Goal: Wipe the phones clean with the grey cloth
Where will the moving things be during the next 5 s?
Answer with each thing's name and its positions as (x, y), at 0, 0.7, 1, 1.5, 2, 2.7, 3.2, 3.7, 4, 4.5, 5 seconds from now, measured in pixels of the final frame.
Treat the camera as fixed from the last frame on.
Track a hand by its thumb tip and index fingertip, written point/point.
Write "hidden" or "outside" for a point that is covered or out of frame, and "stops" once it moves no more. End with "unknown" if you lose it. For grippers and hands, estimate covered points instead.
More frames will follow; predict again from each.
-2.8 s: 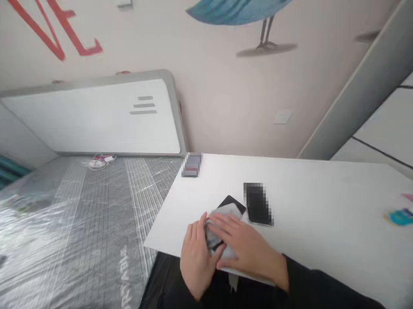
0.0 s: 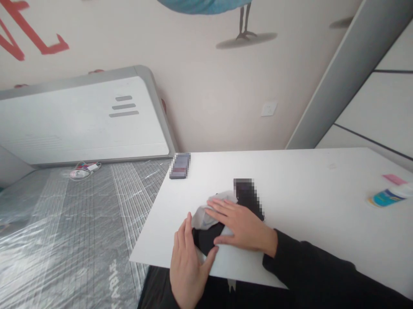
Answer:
white smartphone: (211, 228) (214, 220) (214, 216) (214, 220) (210, 233) (209, 231) (215, 219) (214, 219) (211, 228) (214, 219) (211, 228)
grey cloth: (216, 212) (212, 230) (213, 229) (211, 233) (214, 215) (214, 209) (210, 225) (209, 230) (217, 205) (213, 231) (214, 205)
right hand: (208, 264)/(200, 222) (213, 286)/(197, 233) (211, 272)/(198, 229) (212, 289)/(193, 240) (209, 266)/(200, 219) (209, 255)/(200, 216) (205, 281)/(192, 229) (211, 303)/(190, 241) (216, 251)/(206, 213) (215, 285)/(199, 234) (213, 245)/(205, 217)

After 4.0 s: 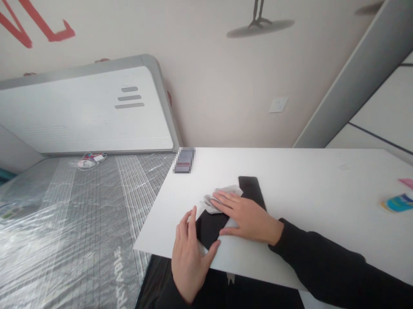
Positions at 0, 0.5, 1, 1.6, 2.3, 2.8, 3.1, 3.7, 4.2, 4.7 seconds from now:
white smartphone: (213, 221) (216, 213) (213, 222) (216, 219) (215, 214) (211, 231) (212, 230) (209, 235) (211, 231) (210, 232)
grey cloth: (220, 200) (215, 224) (217, 200) (245, 195) (260, 193) (218, 207) (215, 207) (218, 214) (223, 210) (218, 210)
left hand: (212, 237)/(195, 209) (210, 237)/(195, 208) (212, 237)/(195, 209) (208, 237)/(204, 221) (201, 226)/(197, 209) (216, 247)/(193, 213) stops
right hand: (217, 243)/(209, 206) (216, 276)/(201, 227) (214, 238)/(207, 211) (247, 190)/(242, 183) (264, 184)/(273, 201) (217, 235)/(211, 211) (215, 266)/(206, 220) (221, 281)/(207, 226) (228, 276)/(213, 224) (217, 274)/(207, 221)

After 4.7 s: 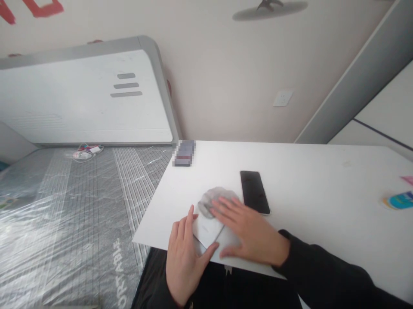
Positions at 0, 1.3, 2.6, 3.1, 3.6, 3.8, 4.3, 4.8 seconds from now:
white smartphone: (210, 226) (215, 226) (227, 196) hidden hidden hidden hidden hidden
grey cloth: (218, 204) (213, 204) (212, 221) (219, 212) (213, 224) (215, 222) (216, 231) (191, 234)
left hand: (213, 238)/(193, 207) (202, 211)/(200, 208) (221, 234)/(226, 207) (227, 221)/(237, 196) (221, 241)/(234, 210) (217, 237)/(236, 212) (233, 267)/(241, 225) (181, 268)/(206, 222)
right hand: (216, 266)/(207, 215) (216, 199)/(213, 190) (238, 196)/(222, 189) (239, 194)/(221, 182) (240, 192)/(224, 187) (241, 186)/(227, 186) (241, 187)/(228, 189) (244, 183)/(231, 186)

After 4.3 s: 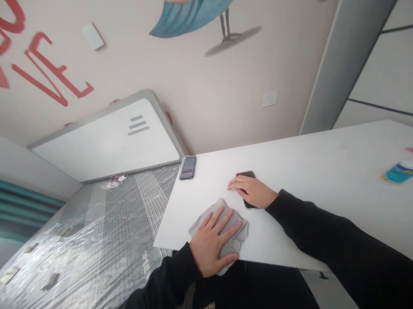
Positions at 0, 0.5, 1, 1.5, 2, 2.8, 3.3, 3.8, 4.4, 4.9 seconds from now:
white smartphone: hidden hidden (210, 189) (228, 187) (238, 182) (223, 177) (231, 175) (222, 169) (223, 171) (228, 164)
grey cloth: (219, 231) (199, 236) (202, 179) (227, 163) (242, 167) (219, 166) (227, 165) (216, 162) (201, 164) (201, 163)
left hand: (239, 262)/(241, 223) (194, 266)/(211, 224) (200, 181)/(209, 168) (217, 165)/(224, 155) (238, 171)/(236, 156) (225, 162)/(227, 155) (229, 164)/(228, 156) (212, 159)/(218, 157) (187, 160)/(198, 150) (188, 162)/(194, 151)
right hand: (237, 189)/(227, 192) (240, 185)/(230, 189) (212, 177)/(208, 168) (227, 170)/(223, 157) unknown

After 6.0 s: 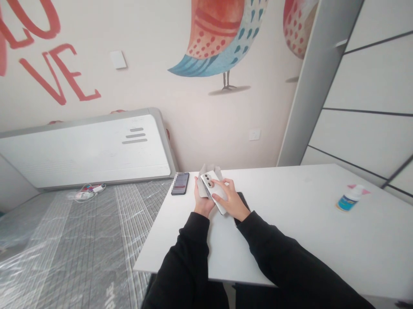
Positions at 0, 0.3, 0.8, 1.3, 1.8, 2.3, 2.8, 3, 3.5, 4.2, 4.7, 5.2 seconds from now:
white smartphone: (216, 191) (221, 187) (230, 185) (221, 191) (236, 182) (220, 193) (233, 182) (240, 179) (220, 194) (229, 185) (229, 184) (222, 191)
grey cloth: (206, 180) (210, 189) (224, 191) (211, 179) (230, 191) (208, 176) (225, 188) (231, 190) (206, 177) (221, 187) (223, 189) (210, 180)
left hand: (197, 176)/(208, 179) (206, 176)/(220, 175) (218, 179)/(228, 178) (206, 175)/(212, 172) (230, 184)/(234, 179) (207, 175)/(214, 171) (224, 182)/(231, 176) (231, 185)/(236, 177) (205, 176)/(211, 170) (223, 182)/(229, 174) (222, 181)/(228, 174) (212, 178)/(219, 172)
right hand: (213, 194)/(212, 181) (217, 189)/(219, 176) (223, 183)/(234, 171) (218, 196)/(223, 173) (229, 180)/(244, 166) (217, 198)/(223, 175) (227, 181)/(240, 167) (232, 178)/(248, 167) (216, 198)/(221, 176) (224, 185)/(234, 170) (224, 184)/(234, 169) (218, 192)/(224, 174)

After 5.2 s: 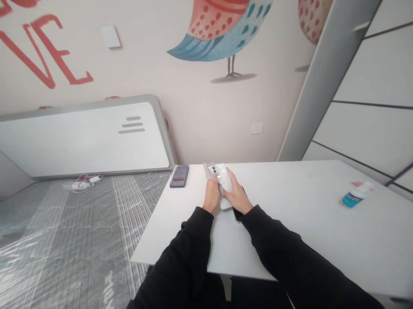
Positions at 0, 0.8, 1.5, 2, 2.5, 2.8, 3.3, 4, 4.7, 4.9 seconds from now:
white smartphone: (223, 185) (228, 178) (241, 173) (223, 188) (234, 176) (222, 187) (230, 178) stops
grey cloth: (210, 173) (218, 178) (232, 183) (205, 171) (228, 187) (206, 172) (224, 187) (224, 191) (207, 179) (210, 180)
left hand: (213, 171)/(220, 165) (225, 176)/(229, 166) (239, 183)/(240, 169) (205, 167)/(212, 165) (231, 179)/(237, 171) (206, 169)/(215, 167) (226, 176)/(233, 173) (223, 176)/(230, 175) (195, 167)/(210, 164) (201, 167)/(213, 166)
right hand: (218, 186)/(225, 167) (224, 179)/(232, 163) (234, 171)/(247, 160) (216, 192)/(219, 171) (228, 175)/(238, 160) (216, 192)/(221, 169) (225, 179)/(235, 163) (224, 182)/(233, 164) (232, 173)/(237, 166) (232, 174)/(231, 168)

